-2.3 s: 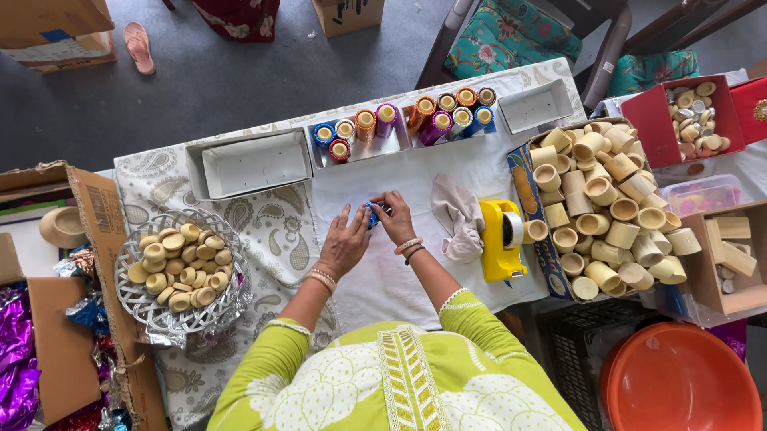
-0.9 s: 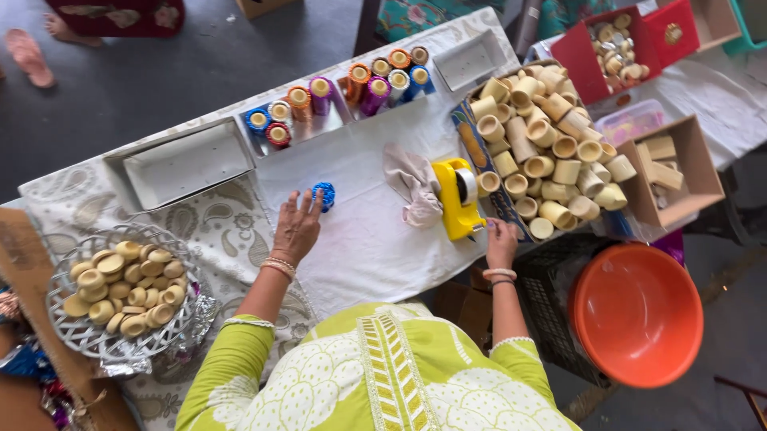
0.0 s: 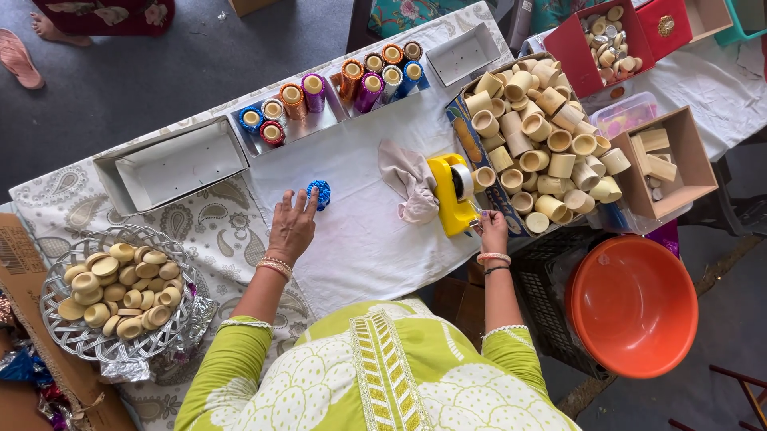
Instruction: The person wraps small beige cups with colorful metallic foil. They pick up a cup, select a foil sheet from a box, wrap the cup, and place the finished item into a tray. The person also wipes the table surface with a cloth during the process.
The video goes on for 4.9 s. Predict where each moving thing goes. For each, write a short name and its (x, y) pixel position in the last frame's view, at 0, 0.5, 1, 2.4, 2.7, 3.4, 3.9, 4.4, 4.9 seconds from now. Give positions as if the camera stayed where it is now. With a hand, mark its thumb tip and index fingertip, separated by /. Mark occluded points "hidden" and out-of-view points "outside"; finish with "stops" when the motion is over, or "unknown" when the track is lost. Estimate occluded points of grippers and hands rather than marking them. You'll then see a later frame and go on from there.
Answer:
left hand: (306, 216)/(315, 189) (303, 217)/(311, 190) (305, 219)/(312, 192) (310, 221)/(310, 196) (309, 220)/(310, 194) (327, 211)/(308, 175) (288, 194)/(285, 184) (306, 206)/(291, 182) (302, 192)/(303, 174)
right hand: (484, 211)/(482, 214) (480, 227)/(481, 227) (477, 230)/(475, 229) (318, 192)/(330, 178) (320, 193)/(326, 183) (324, 179)/(324, 178) (353, 185)/(353, 177) (309, 200)/(312, 162) (313, 198)/(309, 165)

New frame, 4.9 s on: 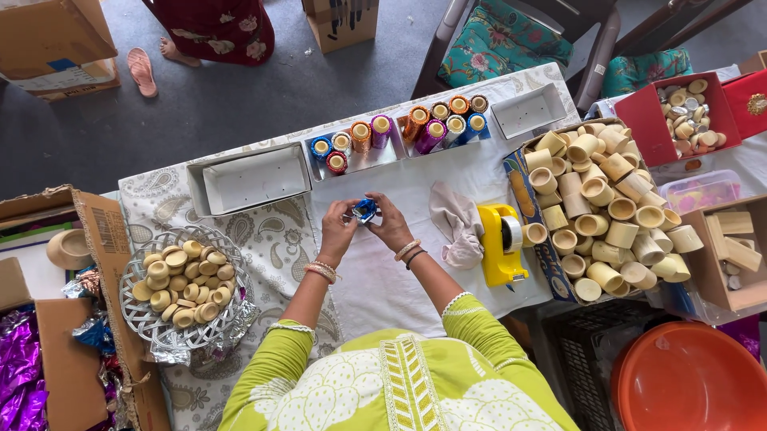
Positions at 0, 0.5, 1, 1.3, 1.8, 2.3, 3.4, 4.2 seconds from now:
right hand: (364, 224)/(366, 193) (363, 222)/(365, 198) (361, 220)/(362, 198) (369, 205)/(367, 197) (364, 214)/(358, 197) (362, 210)/(354, 194) stops

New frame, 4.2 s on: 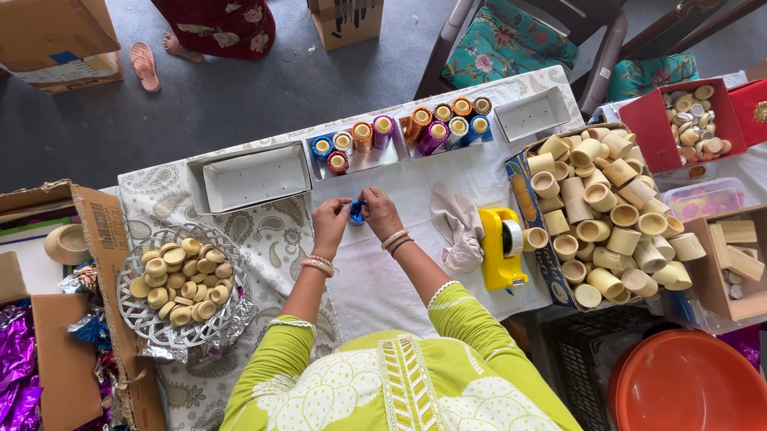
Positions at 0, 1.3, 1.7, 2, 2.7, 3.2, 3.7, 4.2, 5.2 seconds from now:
left hand: (347, 206)/(349, 200) (356, 222)/(353, 205) (354, 227)/(359, 201) (353, 228)/(357, 203) (355, 228)/(357, 203) (353, 228)/(353, 220) stops
right hand: (364, 205)/(362, 198) (362, 221)/(366, 212) (360, 225)/(356, 219) (360, 225)/(355, 220) (356, 223)/(358, 218) (358, 221)/(361, 212) (359, 231)/(359, 222) (360, 226)/(356, 221) (363, 222)/(361, 219)

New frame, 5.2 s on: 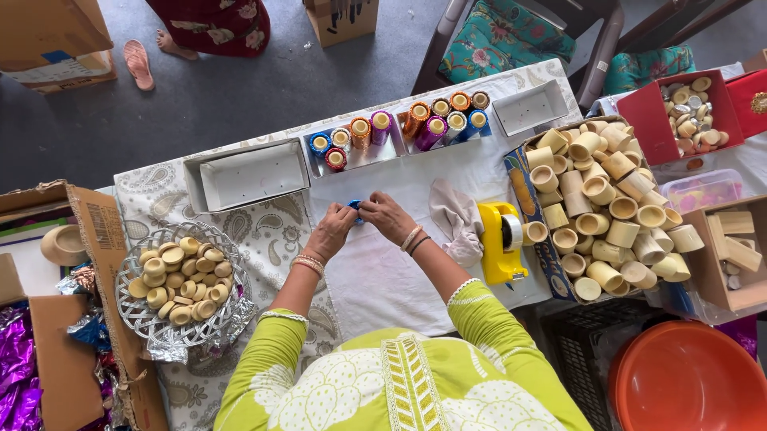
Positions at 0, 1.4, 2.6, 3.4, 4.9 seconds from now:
right hand: (366, 218)/(364, 214) (361, 204)/(361, 198) (366, 220)/(365, 213) (376, 221)/(358, 203) (364, 205)/(364, 198)

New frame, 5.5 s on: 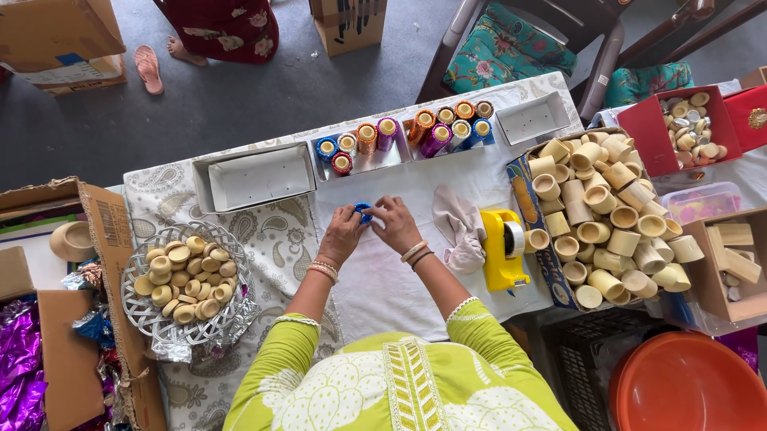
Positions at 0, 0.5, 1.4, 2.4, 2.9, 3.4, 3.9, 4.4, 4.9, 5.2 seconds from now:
right hand: (373, 219)/(366, 211) (371, 220)/(366, 213) (370, 220)/(368, 215) (475, 247)/(476, 231) (531, 266)/(533, 260) (524, 265)/(525, 267) (529, 272)/(539, 268) (529, 286)/(529, 285) (527, 287)/(526, 287) (494, 302)/(495, 303)

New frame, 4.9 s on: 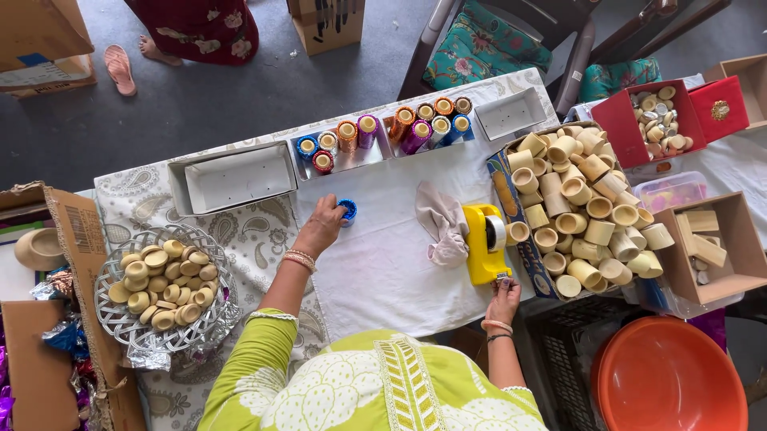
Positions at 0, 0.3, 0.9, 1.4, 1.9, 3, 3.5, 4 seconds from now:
right hand: (507, 277)/(506, 278) (476, 294)/(477, 295) (352, 212)/(360, 203) (346, 213)/(347, 202) (347, 209)/(343, 200) (354, 228)/(351, 215) (347, 205)/(348, 202) (353, 201)/(359, 199)

